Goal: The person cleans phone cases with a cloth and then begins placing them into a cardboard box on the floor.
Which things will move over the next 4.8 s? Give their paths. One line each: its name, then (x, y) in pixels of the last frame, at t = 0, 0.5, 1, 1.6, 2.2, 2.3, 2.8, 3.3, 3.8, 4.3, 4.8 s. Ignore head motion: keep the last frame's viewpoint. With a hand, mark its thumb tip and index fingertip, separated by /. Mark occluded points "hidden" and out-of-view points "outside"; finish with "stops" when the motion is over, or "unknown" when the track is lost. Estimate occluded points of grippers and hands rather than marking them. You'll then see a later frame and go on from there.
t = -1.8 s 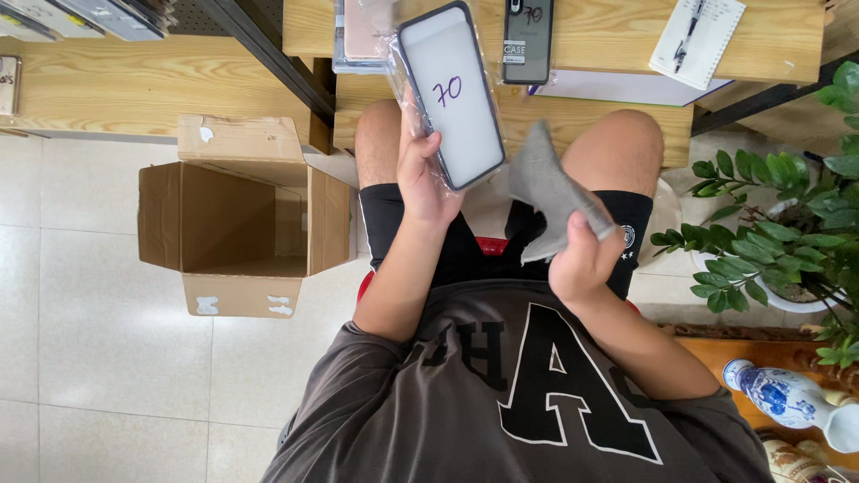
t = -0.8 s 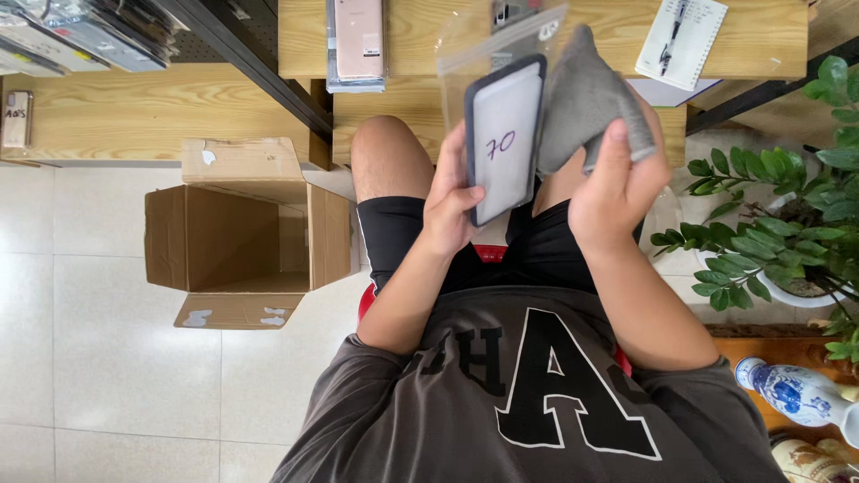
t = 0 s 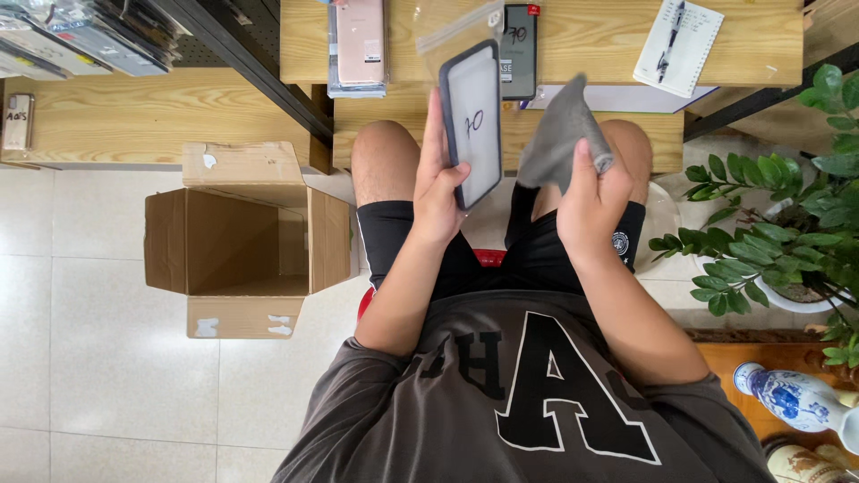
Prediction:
blue phone case in clear bag: (472, 125) (508, 135) (498, 135) (474, 152) (491, 171) (495, 175) (511, 193) (498, 223) (519, 203) (494, 234) (480, 168)
gray cloth: (561, 137) (522, 135) (498, 201) (496, 212) (501, 140) (489, 144) (556, 120) (512, 133) (556, 123) (515, 133) (490, 201)
left hand: (469, 174)/(437, 103) (467, 207)/(478, 127) (425, 175)/(451, 100) (450, 155)/(444, 101) (500, 208)/(501, 144) (497, 213)/(500, 167) (490, 208)/(504, 137) (497, 214)/(509, 160) (510, 211)/(508, 135) (451, 161)/(488, 141) (452, 148)/(467, 112)
right hand: (581, 152)/(578, 162) (475, 207)/(470, 160) (491, 245)/(475, 216) (500, 246)/(486, 225) (470, 235)/(454, 175) (456, 229)/(433, 177) (581, 129)/(565, 119) (468, 202)/(450, 157) (568, 127)/(549, 112) (467, 209)/(460, 159) (465, 263)/(453, 230)

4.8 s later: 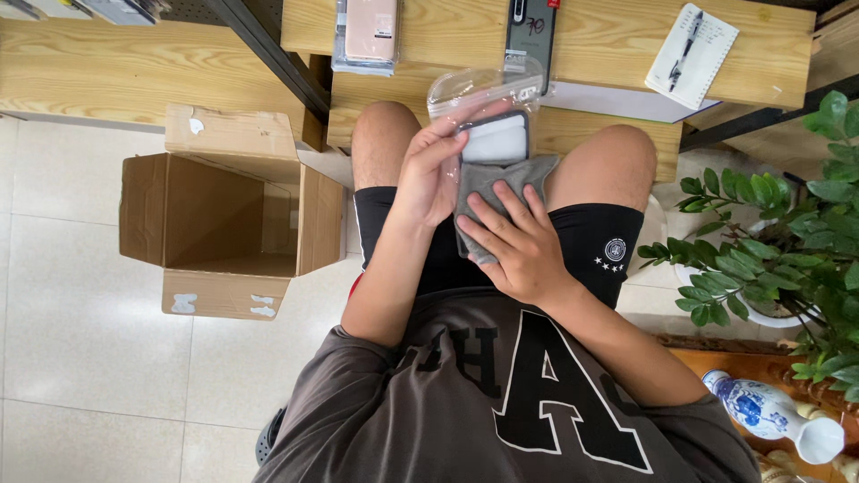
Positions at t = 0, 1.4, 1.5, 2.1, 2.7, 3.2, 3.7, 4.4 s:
blue phone case in clear bag: (494, 164) (534, 112) (519, 127) (463, 107) (496, 159) (524, 155) (487, 150) (472, 120)
gray cloth: (499, 199) (541, 217) (569, 196) (529, 199) (503, 243) (514, 224) (496, 245) (496, 238)
left hand: (467, 140)/(486, 104) (495, 150)/(456, 94) (499, 158)/(483, 98) (427, 138)/(448, 85) (452, 205)/(481, 149) (485, 227)/(510, 178) (457, 199)/(470, 125) (443, 148)/(446, 101)
right hand: (468, 260)/(459, 224) (580, 190)/(571, 183) (554, 209)/(558, 189) (561, 201)/(556, 185) (515, 224)/(497, 219) (517, 196)/(504, 193) (509, 221)/(491, 213) (516, 210)/(507, 210)

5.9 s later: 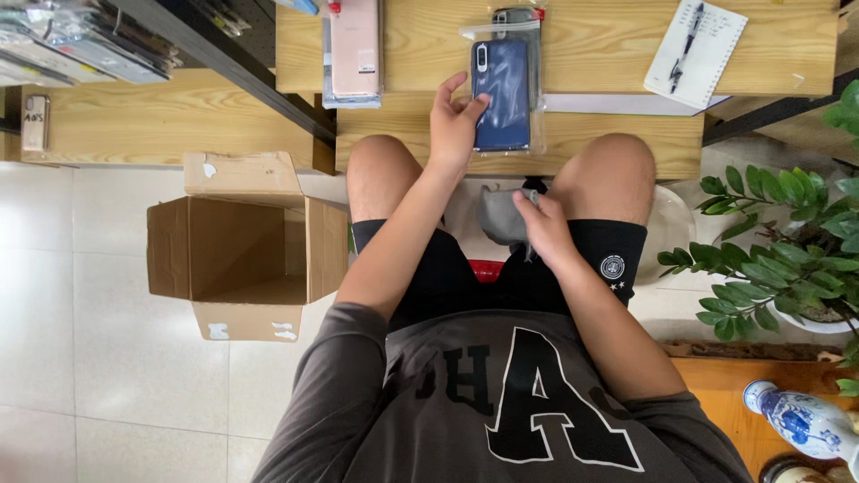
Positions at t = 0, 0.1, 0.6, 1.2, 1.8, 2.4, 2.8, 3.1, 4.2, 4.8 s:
blue phone case in clear bag: (501, 94) (515, 70) (522, 46) (519, 53) (508, 58) stops
gray cloth: (505, 216) (501, 214) (490, 214) (488, 216) (491, 215) (490, 218) (492, 218) (494, 218) (527, 143) (507, 143)
pink phone case in clear bag: (354, 50) (354, 50) (354, 50) (354, 50) (354, 50) (354, 50) (324, 51) (319, 101) (498, 146) (493, 146)
left hand: (488, 93)/(468, 70) (503, 65)/(482, 42) (510, 76)/(490, 25) (526, 134)/(515, 47) (508, 133)/(505, 47) (377, 94)/(326, 47) (356, 88)/(284, 51) (333, 125)/(326, 115) (497, 229)/(498, 153) (507, 262)/(519, 174)
right hand: (519, 198)/(519, 216) (513, 200)/(507, 211) (501, 203)/(520, 224) (499, 204)/(519, 223) (504, 202)/(519, 221) (500, 202)/(519, 222) (501, 201)/(512, 221) (506, 200)/(508, 218) (490, 233)/(492, 165) (492, 178)/(529, 109)

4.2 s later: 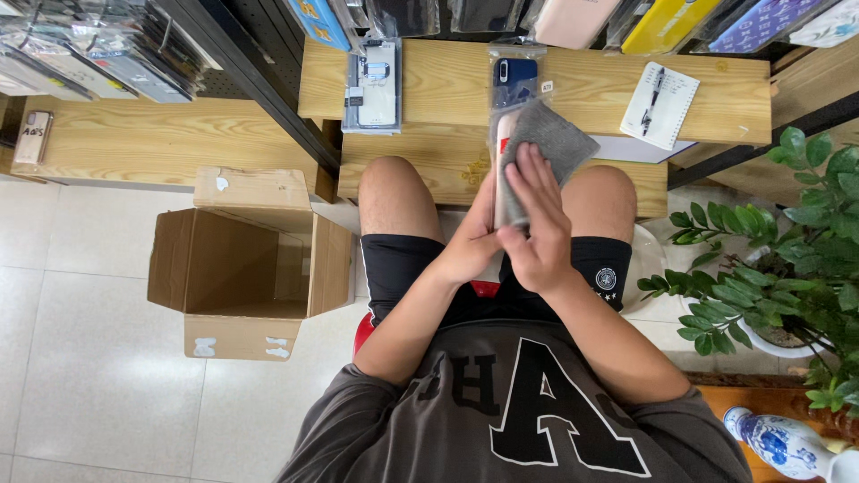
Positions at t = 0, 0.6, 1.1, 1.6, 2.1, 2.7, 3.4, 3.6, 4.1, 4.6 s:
gray cloth: (548, 150) (537, 144) (507, 201) (515, 159) (507, 212) (541, 210) (513, 193) (512, 219) (538, 209) (543, 200)
pink phone case in clear bag: (506, 168) (505, 163) (505, 158) (498, 161) (492, 163) (484, 167) (484, 177) (464, 165) (477, 167) (477, 172)
left hand: (506, 239)/(510, 170) (522, 262)/(532, 186) (446, 225)/(495, 160) (446, 214)/(516, 184) (432, 205)/(465, 149) (483, 207)/(465, 155) (477, 212)/(469, 165) (462, 201)/(448, 159) (487, 201)/(477, 187) (496, 201)/(481, 188)
right hand: (514, 227)/(515, 170) (521, 175)/(559, 115) (493, 227)/(510, 183) (483, 204)/(491, 157) (477, 257)/(467, 223) (568, 204)/(561, 172) (518, 211)/(532, 170) (520, 220)/(526, 188) (544, 191)/(547, 166) (550, 185)/(551, 159)

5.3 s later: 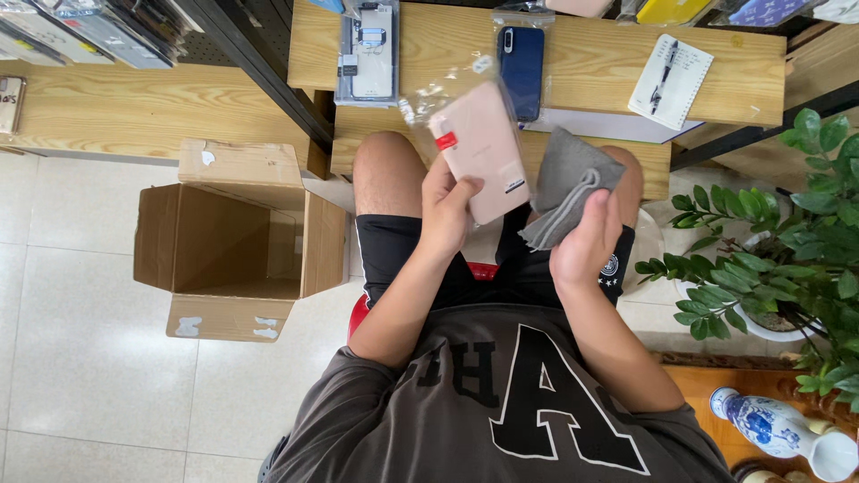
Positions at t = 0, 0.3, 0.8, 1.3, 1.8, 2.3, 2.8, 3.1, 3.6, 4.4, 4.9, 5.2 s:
gray cloth: (570, 188) (554, 144) (499, 211) (512, 201) (574, 167) (554, 169) (507, 174) (516, 182) (502, 178) (512, 162) (498, 181) (490, 213)
pink phone case in clear bag: (482, 152) (514, 193) (496, 163) (491, 184) (499, 193) (504, 206) (495, 233) (490, 247) (491, 241) (494, 232) (477, 233) (484, 170)
left hand: (480, 187)/(474, 156) (499, 207)/(517, 172) (452, 172)/(486, 129) (493, 203)/(500, 159) (500, 205)/(504, 144) (506, 217)/(523, 155) (495, 217)/(520, 170) (495, 211)/(512, 158) (499, 207)/(504, 145) (495, 207)/(506, 179) (436, 193)/(486, 151) (463, 164)/(472, 135)
right hand: (601, 195)/(603, 167) (542, 204)/(549, 151) (470, 259)/(460, 227) (510, 244)/(500, 208) (607, 184)/(601, 146) (576, 175)/(569, 139) (476, 234)/(469, 193) (495, 241)/(483, 199) (476, 232)/(463, 195) (496, 212)/(496, 159) (459, 242)/(450, 198) (464, 266)/(448, 232)

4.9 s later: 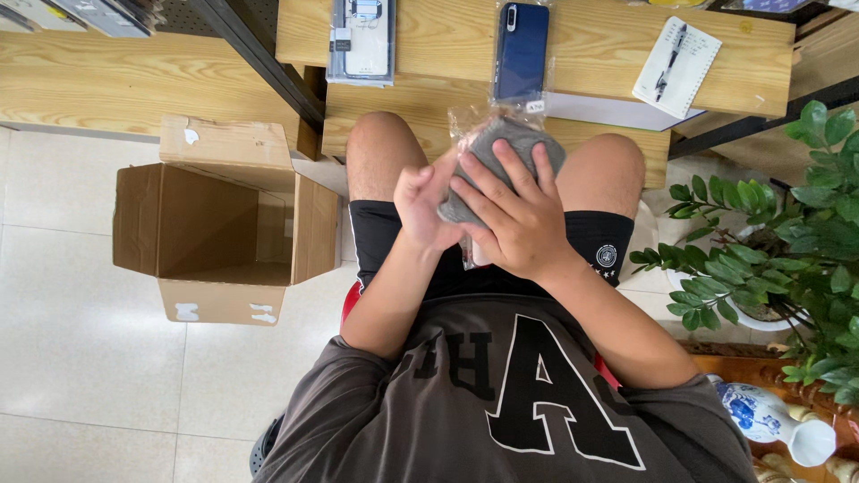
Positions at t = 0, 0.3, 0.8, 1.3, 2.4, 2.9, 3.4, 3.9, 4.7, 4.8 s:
gray cloth: (502, 168) (492, 201) (529, 214) (519, 185) (588, 107) (513, 212) (556, 124) (617, 129) (550, 120) (564, 119)
pink phone case in clear bag: (478, 221) (488, 155) (446, 134) (492, 139) (532, 185) (481, 147) (516, 184) (486, 153) (503, 215) (513, 215)
left hand: (436, 179)/(489, 135) (465, 148)/(476, 118) (401, 130)/(387, 91) (470, 165)/(477, 138) (513, 222)/(530, 156) (459, 179)/(493, 135) (497, 191)/(527, 139) (449, 155)/(481, 124) (476, 199)/(520, 162) (506, 218)/(522, 154)
right hand: (460, 230)/(451, 184) (464, 256)/(448, 220) (555, 204)/(535, 203) (513, 218)/(524, 190) (620, 93)/(608, 51) (519, 256)/(508, 207) (547, 148)/(552, 98) (686, 96)/(650, 64) (484, 176)/(488, 125) (504, 154)/(505, 105)

